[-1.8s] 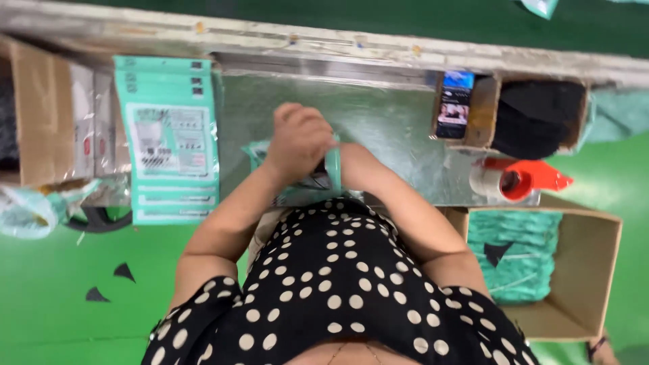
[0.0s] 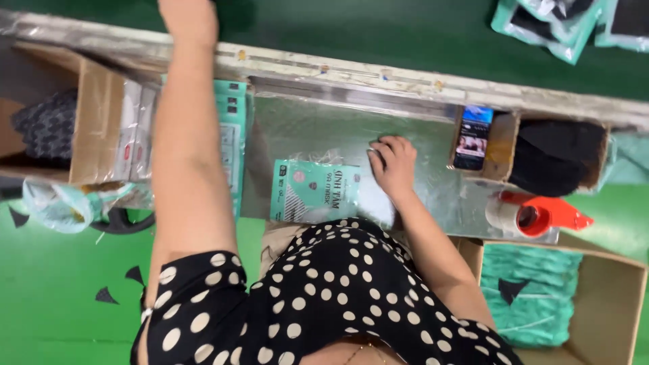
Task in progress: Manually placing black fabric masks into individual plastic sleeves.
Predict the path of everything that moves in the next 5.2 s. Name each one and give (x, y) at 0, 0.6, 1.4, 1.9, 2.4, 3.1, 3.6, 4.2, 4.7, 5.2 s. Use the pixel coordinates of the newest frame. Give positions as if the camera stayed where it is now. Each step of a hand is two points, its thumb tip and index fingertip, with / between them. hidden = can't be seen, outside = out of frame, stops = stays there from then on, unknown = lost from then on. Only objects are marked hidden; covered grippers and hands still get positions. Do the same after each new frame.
stack of black fabric masks: hidden (367, 139) (362, 167) (354, 161) (365, 144) (327, 175) (342, 193) (349, 189) (561, 71) (561, 71)
teal plastic sleeve: (229, 142) (229, 142) (229, 142) (196, 152) (299, 146) (327, 176) (335, 192) (329, 189) (559, 64) (559, 64)
right hand: (370, 156)/(374, 146) (358, 171)/(377, 134) (352, 165)/(346, 149) (354, 171)/(362, 148) (338, 169)/(338, 155) (337, 183)/(333, 172) (342, 171)/(343, 163) (352, 174)/(360, 171) (384, 151)/(390, 145) (365, 152)/(366, 145)

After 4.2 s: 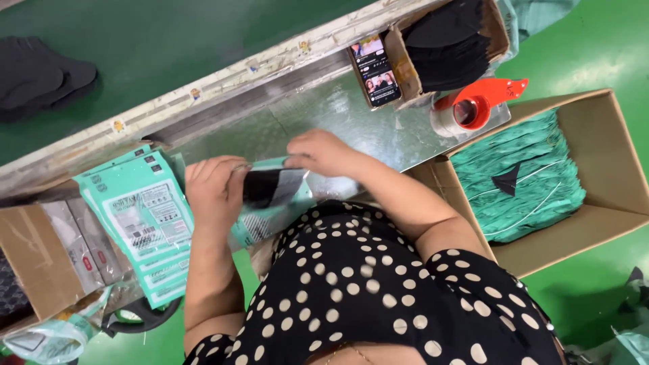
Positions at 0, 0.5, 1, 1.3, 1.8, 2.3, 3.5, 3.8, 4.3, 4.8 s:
stack of black fabric masks: (269, 188) outside outside outside outside hidden hidden hidden hidden hidden
teal plastic sleeve: (266, 193) outside outside outside outside outside outside outside hidden hidden
stack of black fabric masks: (43, 78) (43, 78) (39, 62) (103, 81) (255, 163) (286, 150) (260, 160) (245, 198) (267, 206) hidden
teal plastic sleeve: (137, 213) (137, 213) (137, 213) (137, 213) (137, 213) (137, 213) (220, 204) (236, 191) (270, 202) (404, 57)
left hand: (242, 169)/(244, 164) (242, 149)/(236, 136) (58, 80)/(20, 67) (131, 111)/(115, 91) (273, 183)/(229, 137) (197, 177)/(189, 166) (220, 172)/(218, 171) (244, 172)/(238, 171) (248, 183)/(245, 178) (261, 165)/(247, 143)
right hand: (288, 165)/(296, 158) (312, 126)/(314, 118) (296, 137)/(292, 130) (280, 136)/(279, 105) (278, 174)/(270, 132) (302, 150)/(287, 141) (286, 177)/(276, 169) (277, 198)/(272, 193) (260, 183)/(258, 173) (419, 84)/(405, 75)

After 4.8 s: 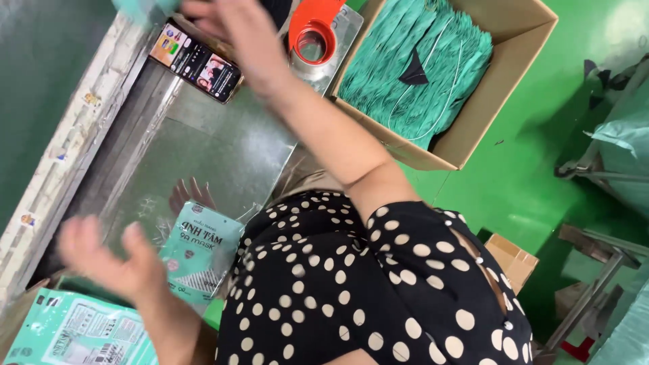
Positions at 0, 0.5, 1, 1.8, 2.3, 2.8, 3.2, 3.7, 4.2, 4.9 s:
bundle of teal plastic sleeves: hidden hidden hidden (438, 100) (438, 93) (456, 89) (466, 86) (404, 80) (403, 86) (398, 80)
left hand: (130, 227)/(91, 222) (188, 189)/(159, 179) (188, 191)/(162, 182) (185, 186)/(159, 172) (184, 189)/(157, 177) (188, 190)/(159, 176) (182, 189)/(155, 177) (244, 160)/(225, 139) (372, 141)/(383, 133) (357, 106)/(373, 99)
right hand: (221, 7)/(201, 4) (414, 69)/(433, 64) (348, 57)/(345, 46) (428, 101)/(439, 101) (428, 99)/(449, 98) (441, 107)/(462, 103) (485, 82)/(506, 57) (407, 104)/(415, 70) (406, 115)/(408, 102) (395, 124)/(395, 118)

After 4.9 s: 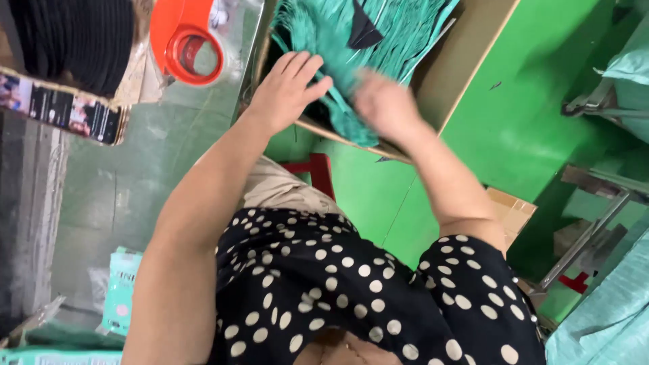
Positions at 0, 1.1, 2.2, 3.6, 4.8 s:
bundle of teal plastic sleeves: (327, 76) (332, 81) (334, 69) (303, 68) (303, 68)
stack of black fabric masks: hidden hidden hidden (44, 228) (119, 212)
left hand: (308, 91)/(324, 80) (308, 87)/(328, 66) (298, 96)/(334, 69) (35, 242)/(1, 224) (128, 240)/(69, 234)
right hand: (358, 101)/(358, 93) (422, 37)/(419, 43) (374, 50)/(380, 16) (82, 216)/outside (149, 200)/(111, 194)

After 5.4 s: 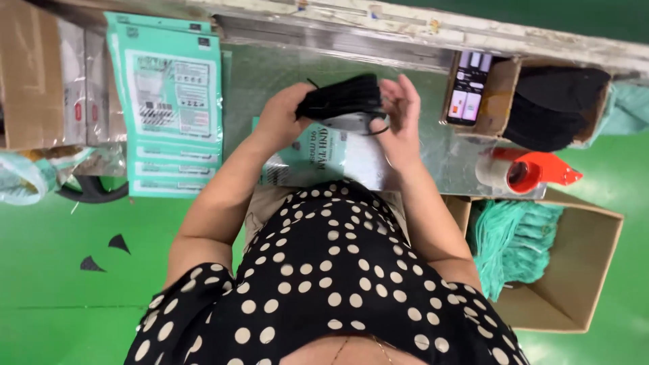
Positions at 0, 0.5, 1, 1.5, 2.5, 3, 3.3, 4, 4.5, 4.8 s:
stack of black fabric masks: (343, 100) (337, 124) (368, 105) (342, 105) (326, 136) (323, 151) (317, 153) outside hidden hidden
teal plastic sleeve: (167, 86) (167, 86) (175, 86) (193, 95) (326, 136) (327, 149) (318, 151) outside hidden hidden
stack of black fabric masks: hidden hidden hidden hidden hidden hidden hidden outside (384, 124) (397, 105)
teal plastic sleeve: hidden hidden hidden hidden (311, 77) (311, 77) (311, 77) (311, 77) (311, 77) (286, 82)
teal plastic sleeve: hidden hidden hidden hidden (253, 71) (253, 71) (253, 71) (253, 71) (253, 71) (239, 85)
left hand: (316, 116)/(315, 96) (315, 129)/(316, 91) (208, 51)/(205, 41) (241, 85)/(243, 78) (322, 106)/(321, 106) (332, 124)/(330, 121) (326, 116)/(322, 112) (354, 1)/outside (363, 153)/(382, 82) (323, 107)/(338, 81)
right hand: (386, 121)/(406, 78) (346, 134)/(365, 96) (355, 121)/(354, 103) (331, 126)/(338, 95) (322, 145)/(324, 129) (334, 130)/(334, 121) (345, 134)/(348, 126) (401, 118)/(444, 92) (383, 141)/(410, 98) (383, 130)/(389, 119)

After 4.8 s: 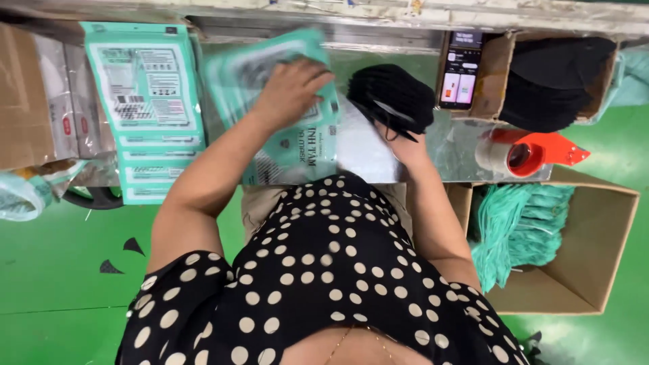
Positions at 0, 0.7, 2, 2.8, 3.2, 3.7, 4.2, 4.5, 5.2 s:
stack of black fabric masks: (391, 98) (396, 93) (342, 121) (345, 137) (347, 146) (320, 123) outside hidden hidden
teal plastic sleeve: (276, 81) (306, 94) (343, 119) (349, 129) (348, 141) (326, 123) outside hidden hidden
teal plastic sleeve: (228, 86) (254, 95) (254, 95) (254, 95) (254, 95) (254, 95) (254, 95) (254, 95) (272, 98)
stack of black fabric masks: hidden hidden hidden hidden hidden hidden outside (367, 99) (379, 108)
left hand: (316, 105)/(329, 78) (326, 129)/(336, 121) (332, 90)/(327, 92) (339, 107)/(333, 97) (342, 128)/(340, 120) (322, 87)/(318, 77) outside (347, 132)/(355, 69) (280, 76)/(273, 66)
right hand: (379, 125)/(384, 113) (372, 105)/(376, 98) (427, 72)/(434, 76) (358, 143)/(355, 112) (353, 130)/(352, 121) (380, 120)/(381, 118) (388, 117)/(407, 97) (368, 116)/(390, 77) (379, 126)/(375, 112)

